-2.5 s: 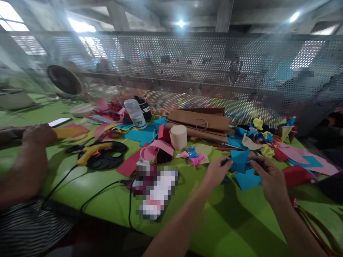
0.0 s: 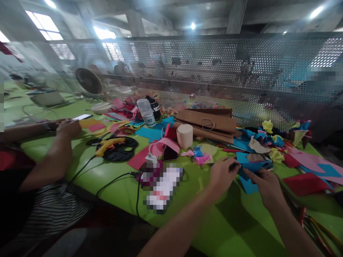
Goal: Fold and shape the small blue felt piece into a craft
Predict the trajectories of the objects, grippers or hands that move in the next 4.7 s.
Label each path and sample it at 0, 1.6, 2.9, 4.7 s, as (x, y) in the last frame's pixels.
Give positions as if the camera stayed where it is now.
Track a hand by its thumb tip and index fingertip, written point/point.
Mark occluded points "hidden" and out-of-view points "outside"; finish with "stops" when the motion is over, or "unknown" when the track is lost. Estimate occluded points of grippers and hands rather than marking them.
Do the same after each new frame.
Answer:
small blue felt piece: (251, 168) (254, 166) (257, 164) (249, 169)
left hand: (239, 166)/(240, 166) (241, 170)/(247, 162) (244, 173)/(248, 163) (243, 168)/(244, 168)
right hand: (244, 170)/(248, 176) (248, 166)/(248, 170) (252, 164)/(253, 171) unknown

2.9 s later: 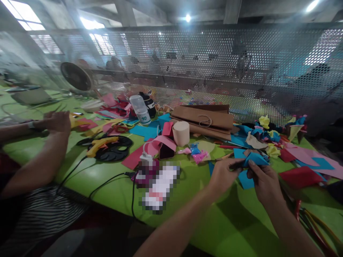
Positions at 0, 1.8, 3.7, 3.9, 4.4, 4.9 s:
small blue felt piece: (254, 160) (247, 165) (242, 167) (243, 167) (240, 163) (241, 166)
left hand: (241, 170)/(246, 159) (240, 165)/(241, 164) (242, 166)/(235, 163) (240, 167)/(233, 163) (225, 165)/(233, 158) (235, 166)/(239, 163)

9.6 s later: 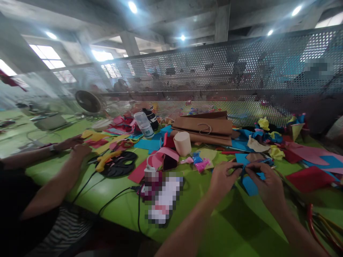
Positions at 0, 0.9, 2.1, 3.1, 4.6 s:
left hand: (240, 170)/(244, 165) (238, 170)/(242, 168) (239, 168)/(241, 167) (238, 165)/(235, 166) (238, 165)/(236, 168)

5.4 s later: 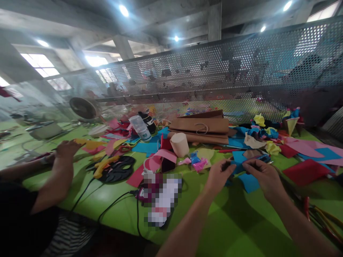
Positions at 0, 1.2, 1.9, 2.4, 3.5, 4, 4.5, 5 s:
left hand: (237, 165)/(236, 167) (235, 169)/(236, 173) (227, 158)/(232, 165) (240, 170)/(239, 165) (232, 161)/(230, 162) (236, 166)/(232, 166) (235, 165)/(232, 167) (233, 169)/(235, 167)

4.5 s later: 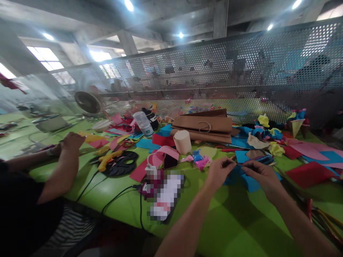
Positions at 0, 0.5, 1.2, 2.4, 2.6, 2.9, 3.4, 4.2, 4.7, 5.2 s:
left hand: (238, 164)/(235, 166) (236, 168)/(238, 167) (237, 169)/(237, 169) (237, 162)/(238, 164) (244, 168)/(243, 168) (242, 165)/(239, 168) (242, 166)/(237, 168) (243, 166)/(238, 169) (242, 165)/(240, 167) (244, 168)/(239, 170)
right hand: (242, 167)/(242, 168) (242, 167)/(242, 165) (244, 167)/(245, 165) (244, 168)/(245, 167) (244, 167)/(243, 166) (244, 166)/(245, 165) (248, 161)/(247, 166) (245, 164)/(245, 168) stops

